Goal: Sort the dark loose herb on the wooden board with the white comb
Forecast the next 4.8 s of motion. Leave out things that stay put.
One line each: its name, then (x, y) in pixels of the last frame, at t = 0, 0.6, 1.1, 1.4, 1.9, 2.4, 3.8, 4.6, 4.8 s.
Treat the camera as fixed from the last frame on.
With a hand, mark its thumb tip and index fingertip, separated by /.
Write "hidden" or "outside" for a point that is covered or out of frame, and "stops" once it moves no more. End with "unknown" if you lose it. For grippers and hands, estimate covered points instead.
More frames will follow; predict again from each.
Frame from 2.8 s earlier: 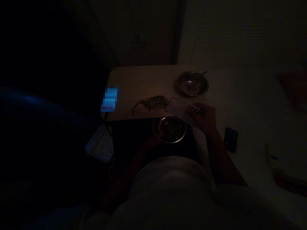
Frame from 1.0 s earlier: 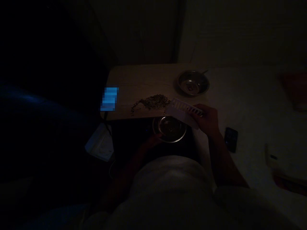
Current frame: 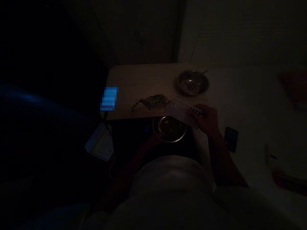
white slotted comb: (183, 112) (184, 111) (183, 111) (183, 110) (183, 111) (182, 111) (185, 110) (185, 111) (189, 110)
right hand: (189, 113)/(190, 110) (189, 111)/(190, 109) (188, 112)/(189, 110) (188, 111)/(189, 109) (188, 111)/(188, 109) (188, 112)/(188, 110) (190, 111)/(190, 109) (190, 110)/(191, 109) (195, 109)/(197, 108)

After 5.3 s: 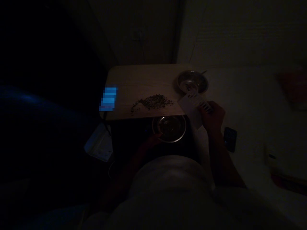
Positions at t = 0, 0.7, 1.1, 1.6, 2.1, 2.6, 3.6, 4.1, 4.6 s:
white slotted comb: (194, 108) (190, 107) (194, 105) (187, 107) (187, 107) (187, 107) (186, 108) (152, 112) (149, 104)
right hand: (200, 107)/(201, 106) (195, 106)/(197, 105) (198, 106)/(201, 105) (191, 107)/(193, 106) (192, 107)/(193, 105) (192, 107)/(193, 105) (192, 108)/(193, 106) (154, 96)/(155, 96) unknown

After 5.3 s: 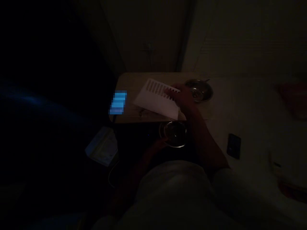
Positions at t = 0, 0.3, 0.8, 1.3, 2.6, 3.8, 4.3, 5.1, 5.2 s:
white slotted comb: (158, 99) (187, 104) (192, 115) (200, 110) (199, 113) (200, 113) (199, 114) (195, 115) (194, 115)
right hand: (165, 90)/(169, 93) (197, 97)/(197, 99) (197, 109)/(199, 110) (209, 106)/(209, 108) (207, 109)/(207, 110) (209, 110)/(209, 112) (208, 110)/(208, 112) (203, 111)/(203, 113) (202, 111)/(202, 113)

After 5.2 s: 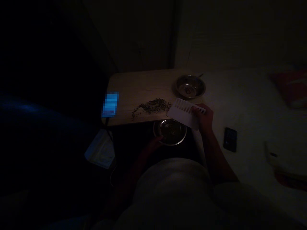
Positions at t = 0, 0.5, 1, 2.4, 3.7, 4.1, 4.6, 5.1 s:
white slotted comb: (186, 112) (192, 109) (189, 113) (189, 111) (189, 110) (193, 109) (196, 103) (184, 104)
right hand: (193, 108)/(194, 109) (204, 105)/(203, 107) (198, 108)/(198, 111) (198, 107)/(198, 110) (197, 107)/(197, 110) (203, 106)/(203, 109) (207, 103)/(207, 103) (189, 104)/(188, 102)

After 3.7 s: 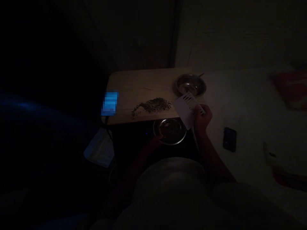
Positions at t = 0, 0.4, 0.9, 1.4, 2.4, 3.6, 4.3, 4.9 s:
white slotted comb: (189, 110) (193, 108) (197, 102) (184, 104) (181, 109) (185, 110) (186, 109) (189, 111)
right hand: (198, 106)/(197, 109) (204, 106)/(203, 109) (208, 102)/(208, 103) (189, 103)/(188, 102) (185, 109)/(187, 108) (190, 108)/(192, 109) (191, 108)/(194, 108) (193, 109)/(196, 109)

